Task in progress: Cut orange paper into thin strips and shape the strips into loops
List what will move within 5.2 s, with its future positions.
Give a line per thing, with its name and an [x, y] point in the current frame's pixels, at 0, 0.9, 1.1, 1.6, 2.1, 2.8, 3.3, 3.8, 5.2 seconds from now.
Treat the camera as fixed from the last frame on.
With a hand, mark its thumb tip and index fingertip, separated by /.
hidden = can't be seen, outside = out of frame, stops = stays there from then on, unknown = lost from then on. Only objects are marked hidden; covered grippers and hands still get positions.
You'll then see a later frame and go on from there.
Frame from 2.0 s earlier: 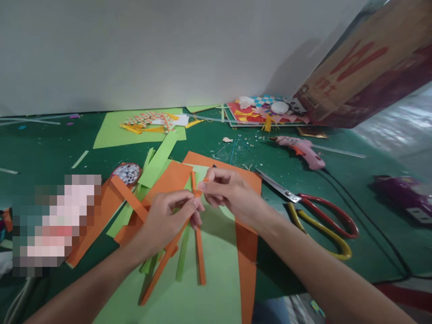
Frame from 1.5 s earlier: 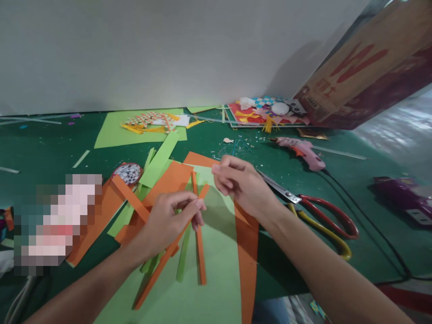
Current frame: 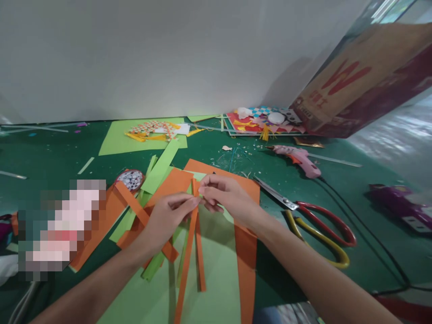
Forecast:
thin orange paper strip: [188, 252] [210, 241] [207, 237] [200, 219] [192, 204] [179, 189] [180, 189] [204, 228] [202, 229]
left hand: [201, 197]/[198, 216] [184, 181]/[179, 194] [184, 181]/[181, 194] [192, 187]/[183, 203] [189, 185]/[181, 200] [185, 182]/[180, 197] [192, 189]/[181, 205] [184, 188]/[169, 206] [181, 198]/[163, 217]
right hand: [198, 190]/[203, 195] [191, 204]/[198, 206] [192, 205]/[198, 206] [192, 203]/[201, 204] [196, 203]/[202, 205] [195, 202]/[202, 203] [211, 182]/[216, 184] [201, 182]/[199, 178] [196, 197]/[189, 193]

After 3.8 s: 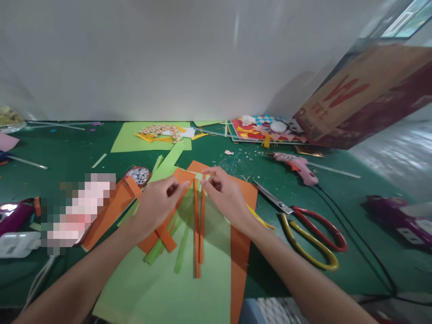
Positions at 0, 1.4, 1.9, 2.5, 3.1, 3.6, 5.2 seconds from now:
thin orange paper strip: [203, 219] [201, 222] [203, 228] [213, 220] [203, 217] [203, 219] [199, 201]
thin orange paper strip: [196, 229] [196, 229] [201, 233] [213, 225] [204, 223] stops
wide orange paper strip: [139, 193] [139, 193] [139, 193] [139, 193] [139, 193] [142, 204] [140, 221]
left hand: [187, 184]/[173, 198] [184, 192]/[167, 207] [180, 188]/[167, 205] [187, 200]/[180, 198] [181, 194]/[181, 195] [185, 203]/[186, 213] [162, 255]/[167, 251]
right hand: [202, 179]/[201, 176] [197, 194]/[191, 191] [206, 203]/[193, 187] [209, 196]/[193, 181] [203, 189]/[192, 181] [215, 177]/[205, 176] [216, 262]/[213, 230]

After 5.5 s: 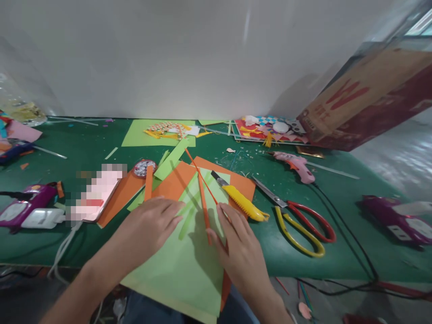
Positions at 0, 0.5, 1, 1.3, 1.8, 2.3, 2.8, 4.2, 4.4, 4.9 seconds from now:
thin orange paper strip: [204, 181] [208, 186] [211, 183] [206, 186] [207, 188] stops
thin orange paper strip: [205, 208] [204, 202] [195, 199] [190, 200] [191, 197] [195, 191] stops
yellow utility knife: [240, 199] [240, 199] [240, 199] [240, 199] [237, 193] [244, 208] [257, 240] [255, 255] stops
left hand: [177, 213]/[183, 211] [207, 228]/[206, 220] [210, 225]/[200, 209] [204, 209]/[199, 197] [209, 227]/[213, 212] [208, 228]/[213, 216] [209, 228]/[213, 219] stops
right hand: [211, 228]/[213, 207] [214, 227]/[217, 209] [215, 225]/[219, 210] [208, 227]/[205, 214] [234, 205]/[233, 193] [254, 216]/[239, 197] [273, 242]/[246, 232] [269, 264]/[242, 243] [270, 266]/[245, 244] [267, 266]/[241, 240]

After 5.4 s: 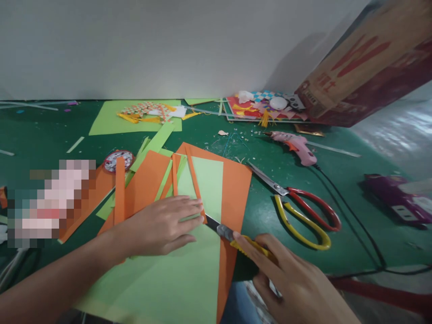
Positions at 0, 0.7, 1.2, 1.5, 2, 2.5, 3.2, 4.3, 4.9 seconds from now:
thin orange paper strip: [196, 184] [195, 185] [198, 189] [198, 190] [198, 190] [198, 190] stops
yellow utility knife: [250, 246] [246, 235] [248, 241] [249, 241] [248, 239] [244, 228] [245, 229] [244, 225] [242, 219]
left hand: [197, 237]/[203, 221] [195, 236]/[202, 222] [197, 245]/[203, 223] [193, 251]/[204, 225] [192, 257]/[204, 226] [192, 255]/[204, 226] [196, 269]/[207, 234] [189, 266]/[206, 219] [190, 268]/[207, 221]
right hand: [268, 263]/[235, 236] [260, 249]/[231, 224] [264, 258]/[233, 231] [264, 257]/[233, 231] [263, 255]/[232, 228] [256, 242]/[229, 220] [261, 243]/[232, 222] [259, 237]/[231, 216] [255, 231]/[229, 212]

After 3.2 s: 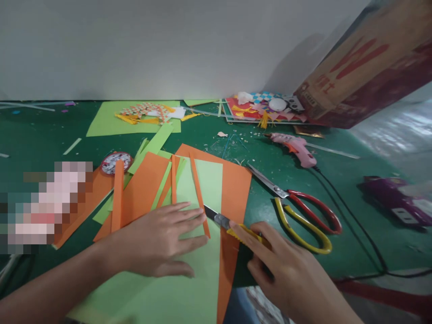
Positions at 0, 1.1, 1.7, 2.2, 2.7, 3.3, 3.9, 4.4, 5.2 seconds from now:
thin orange paper strip: [200, 195] [200, 194] [200, 195] [202, 199] [202, 199] [202, 199] [202, 200] [202, 204] [202, 210]
yellow utility knife: [246, 234] [244, 229] [242, 223] [244, 230] [245, 231] [244, 225] [242, 217] [241, 220] [243, 231]
left hand: [196, 276]/[206, 239] [188, 273]/[206, 223] [189, 275]/[206, 225] [200, 276]/[209, 229] [198, 255]/[205, 219] [193, 266]/[202, 223] [193, 266]/[203, 224] [197, 269]/[205, 223] [211, 232]/[201, 198]
right hand: [262, 249]/[232, 226] [260, 242]/[231, 220] [256, 236]/[229, 216] [260, 246]/[231, 223] [259, 245]/[230, 221] [258, 238]/[230, 217] [253, 227]/[228, 207] [254, 230]/[228, 211] [257, 243]/[228, 220]

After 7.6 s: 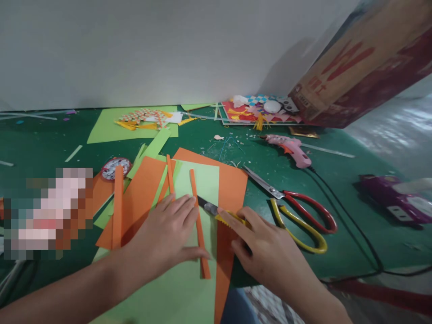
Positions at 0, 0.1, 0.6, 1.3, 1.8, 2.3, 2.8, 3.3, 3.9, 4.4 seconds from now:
yellow utility knife: [234, 221] [233, 220] [234, 218] [231, 206] [229, 201] [228, 202] [229, 199] [226, 194] [225, 187] [231, 182]
left hand: [211, 254]/[199, 207] [205, 236]/[196, 207] [205, 231]/[196, 189] [205, 229]/[196, 189] [206, 230]/[195, 189] [200, 208]/[192, 184] [199, 208]/[192, 184] [199, 208]/[191, 185] [200, 209]/[191, 184] [198, 204]/[189, 180]
right hand: [243, 231]/[220, 212] [243, 231]/[220, 213] [244, 229]/[221, 210] [241, 216]/[220, 199] [237, 209]/[217, 193] [237, 210]/[216, 193] [236, 207]/[216, 190] [233, 200]/[214, 185] [229, 193]/[213, 178] [233, 188]/[220, 172]

